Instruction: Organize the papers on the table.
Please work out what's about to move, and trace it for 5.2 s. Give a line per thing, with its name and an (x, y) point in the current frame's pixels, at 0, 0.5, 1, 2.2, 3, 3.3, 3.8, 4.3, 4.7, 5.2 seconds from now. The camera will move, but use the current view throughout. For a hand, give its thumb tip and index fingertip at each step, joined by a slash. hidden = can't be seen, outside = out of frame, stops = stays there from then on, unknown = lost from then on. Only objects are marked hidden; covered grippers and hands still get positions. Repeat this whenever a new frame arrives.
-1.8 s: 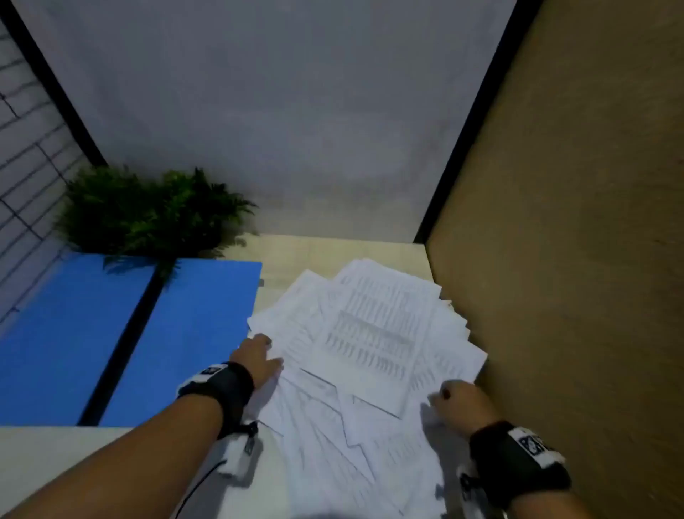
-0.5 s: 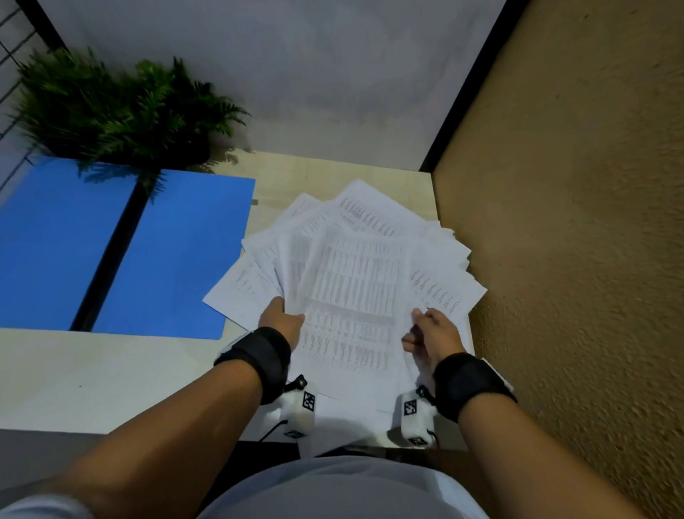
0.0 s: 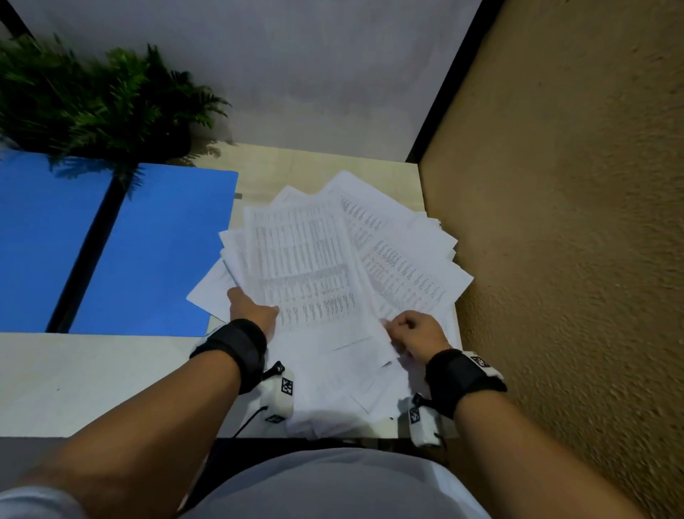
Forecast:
stack of printed white papers: (318, 294) (350, 290) (351, 309) (339, 301) (341, 306) (331, 314) (324, 307) (311, 315) (307, 317) (324, 311)
left hand: (275, 307)/(248, 295) (306, 284)/(291, 259) (319, 315)/(300, 313) (268, 300)/(256, 298) (262, 312)/(246, 297) (245, 315)/(263, 305) (271, 281)/(255, 275) (265, 328)/(261, 304) (252, 326)/(256, 306) (282, 315)/(280, 297)
right hand: (389, 329)/(397, 334) (428, 315)/(426, 314) (391, 299)/(413, 283) (384, 294)/(391, 280) (389, 292)/(392, 287) (378, 304)/(379, 288) (366, 305)/(370, 269) (390, 287)/(404, 288) (414, 312)/(418, 311) (374, 321)/(363, 313)

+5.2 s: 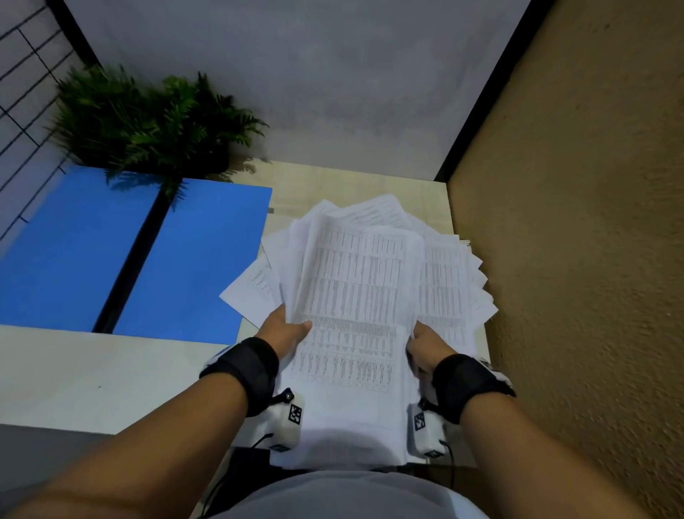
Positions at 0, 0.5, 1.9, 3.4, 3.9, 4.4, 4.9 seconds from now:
stack of printed white papers: (351, 326) (349, 332) (351, 334) (388, 325) (390, 324) (373, 324) (354, 328)
left hand: (310, 327)/(308, 310) (298, 336)/(286, 318) (310, 315)/(303, 308) (290, 248)/(272, 230) (296, 268)/(296, 246) (312, 382)/(321, 354) (325, 294)/(296, 297)
right hand: (400, 339)/(389, 330) (441, 332)/(470, 327) (409, 315)/(399, 323) (432, 333)/(441, 325) (435, 332)/(435, 332) (410, 313)/(419, 309) (385, 311)/(390, 301)

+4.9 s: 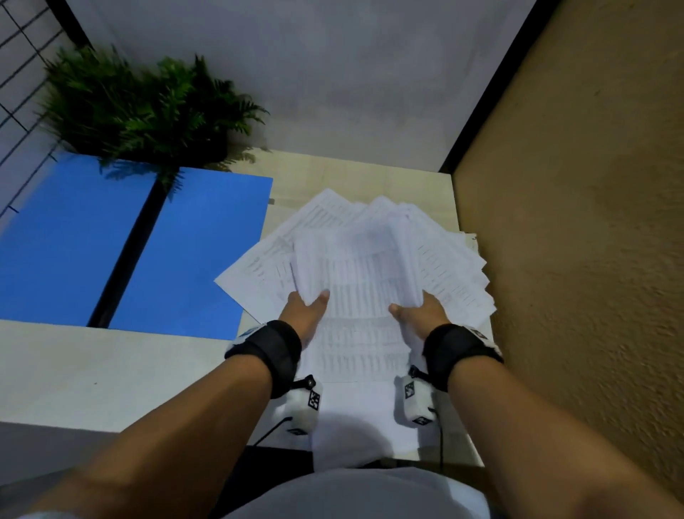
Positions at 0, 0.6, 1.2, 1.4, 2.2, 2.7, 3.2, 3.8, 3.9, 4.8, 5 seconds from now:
stack of printed white papers: (358, 323) (344, 323) (335, 324) (333, 325) (352, 314) (349, 325) (347, 327) (334, 326) (333, 325) (335, 330) (342, 329)
left hand: (328, 289)/(298, 291) (292, 317)/(286, 303) (287, 313)/(285, 304) (293, 316)/(286, 307) (281, 319)/(273, 311) (280, 305)/(286, 305) (280, 292)/(282, 298) (305, 312)/(285, 297) (294, 314)/(281, 302) (287, 337)/(275, 308) (293, 336)/(279, 302)
right hand: (389, 306)/(395, 296) (426, 314)/(436, 307) (522, 255)/(523, 249) (576, 201)/(577, 193) (425, 279)/(429, 278) (388, 286)/(392, 282) (390, 297)/(397, 298) (368, 288)/(378, 285) (393, 280)/(417, 282) (479, 278)/(474, 276) (531, 245)/(525, 244)

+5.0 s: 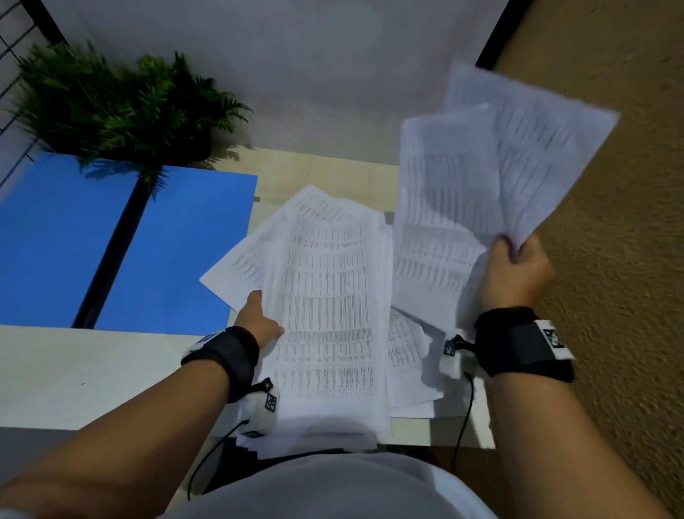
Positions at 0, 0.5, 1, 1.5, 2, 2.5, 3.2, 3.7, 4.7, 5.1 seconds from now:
stack of printed white papers: (329, 321) (348, 308) (333, 316) (326, 321) (326, 319) (319, 324) (325, 319) (350, 313) (335, 321) (321, 290)
left hand: (282, 330)/(266, 298) (272, 271)/(294, 283) (286, 300)/(275, 301) (278, 297)/(270, 292) (270, 297)/(267, 293) (278, 321)/(271, 299) (280, 326)/(267, 306) (281, 290)/(272, 301) (297, 319)/(289, 300) (265, 254)/(263, 248)
right hand: (504, 236)/(499, 235) (424, 267)/(417, 256) (396, 304)/(389, 307) (408, 319)/(399, 312) (429, 316)/(439, 316) (397, 310)/(394, 309) (470, 274)/(464, 274) (422, 291)/(420, 283) (406, 339)/(398, 341) (427, 341)/(465, 323)

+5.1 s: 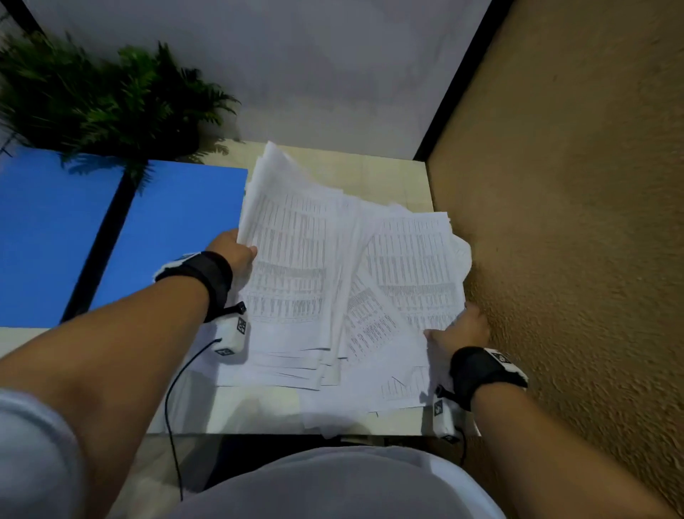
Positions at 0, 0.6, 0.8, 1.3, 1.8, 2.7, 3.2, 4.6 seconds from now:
stack of printed white papers: (315, 284) (324, 294) (326, 295) (324, 321) (333, 319) (334, 307) (324, 310) (328, 314)
left hand: (257, 249)/(254, 243) (271, 263)/(266, 257) (271, 268)/(263, 265) (280, 312)/(271, 304) (279, 293)/(269, 299) (281, 333)/(269, 310) (286, 305)/(257, 301) (275, 330)/(259, 311)
right hand: (422, 332)/(460, 313) (436, 311)/(437, 310) (450, 289)/(447, 289) (544, 183)/(537, 195) (385, 299)/(389, 295) (409, 293)/(411, 291) (380, 308)/(377, 315) (409, 309)/(419, 307)

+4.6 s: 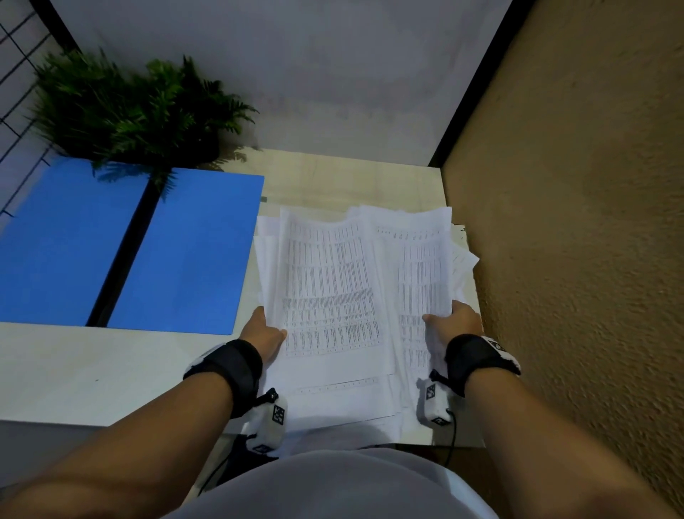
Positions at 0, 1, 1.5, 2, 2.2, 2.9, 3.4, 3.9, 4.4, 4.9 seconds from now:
stack of printed white papers: (340, 319) (347, 327) (343, 333) (333, 325) (332, 325) (336, 325) (354, 305) (339, 320) (328, 323) (330, 323)
left hand: (287, 334)/(272, 314) (282, 303)/(263, 308) (298, 313)/(284, 311) (300, 330)/(270, 313) (285, 332)/(274, 311) (284, 338)/(277, 314) (289, 304)/(271, 308) (289, 332)/(272, 318) (293, 334)/(274, 316) (286, 339)/(281, 305)
right hand: (420, 316)/(431, 315) (403, 316)/(404, 316) (399, 327)/(407, 325) (376, 300)/(378, 314) (438, 290)/(449, 294) (476, 269)/(473, 269) (449, 243)/(446, 233) (417, 281)/(419, 289) (378, 315)/(374, 296) (408, 321)/(415, 316)

